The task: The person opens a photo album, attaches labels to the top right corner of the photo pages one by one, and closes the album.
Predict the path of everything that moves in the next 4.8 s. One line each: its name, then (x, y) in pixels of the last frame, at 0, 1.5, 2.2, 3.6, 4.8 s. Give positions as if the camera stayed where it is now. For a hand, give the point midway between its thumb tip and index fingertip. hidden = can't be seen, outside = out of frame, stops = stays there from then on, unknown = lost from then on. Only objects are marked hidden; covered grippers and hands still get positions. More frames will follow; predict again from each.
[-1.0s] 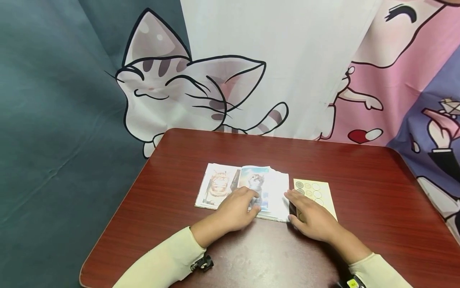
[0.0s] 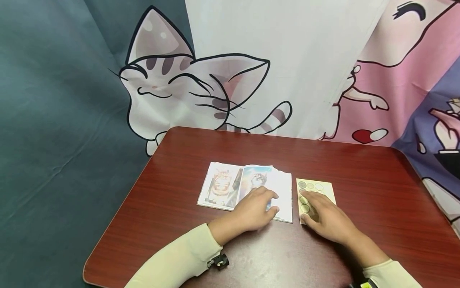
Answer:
yellow sticker sheet: (318, 202) (318, 202) (317, 204) (319, 211) (318, 213)
left hand: (278, 204) (299, 207) (304, 204) stops
right hand: (302, 205) (312, 207) (312, 206) (319, 197) (313, 198)

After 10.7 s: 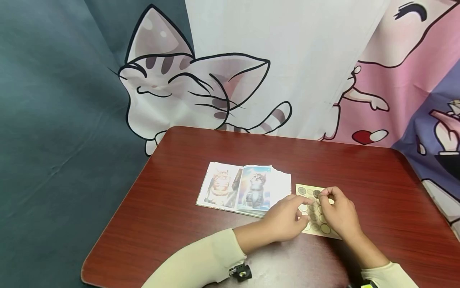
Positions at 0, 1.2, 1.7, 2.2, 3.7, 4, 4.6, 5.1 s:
round gray label sticker: (316, 194) (305, 193) (295, 190) (287, 188) (267, 179) (264, 177) (258, 175) (255, 173)
left hand: (310, 211) (261, 206) (255, 215) (256, 218) unknown
right hand: (324, 196) (310, 194) (302, 192) (291, 189) (270, 180) (267, 178) (262, 174) (257, 172)

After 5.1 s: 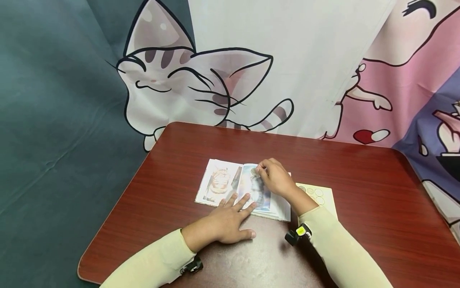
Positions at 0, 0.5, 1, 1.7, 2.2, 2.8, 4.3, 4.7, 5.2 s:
round gray label sticker: (255, 171) (251, 170) (249, 169) (245, 167) (242, 167) stops
right hand: (258, 171) (254, 169) (251, 168) (247, 167) (245, 164) (241, 163) (239, 167) (240, 166) (258, 167)

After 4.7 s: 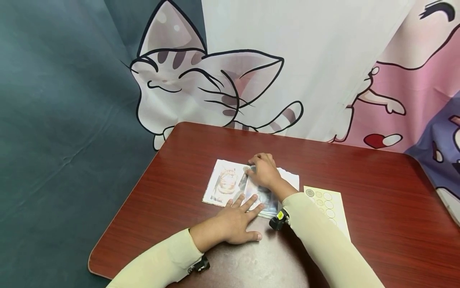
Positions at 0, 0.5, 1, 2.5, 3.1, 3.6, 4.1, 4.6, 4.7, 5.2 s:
right hand: (248, 167) (266, 168) (275, 174) (306, 194) (315, 198) (319, 200) (322, 204) stops

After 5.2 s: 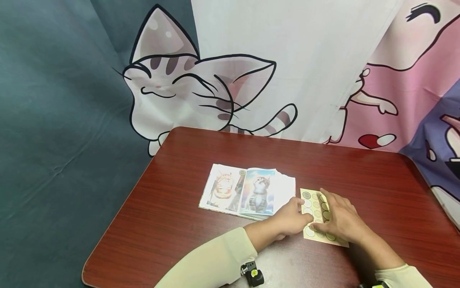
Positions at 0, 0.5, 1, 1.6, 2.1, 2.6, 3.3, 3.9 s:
yellow sticker sheet: (323, 217) (324, 219) (324, 224) (323, 225) (323, 227) stops
round gray label sticker: (306, 195) (306, 195) (306, 195) (306, 195) (311, 202) (311, 203) (312, 205) (313, 207)
right hand: (317, 209) (319, 204) (326, 195) (318, 200) (315, 201) (316, 204) (318, 207) (319, 208)

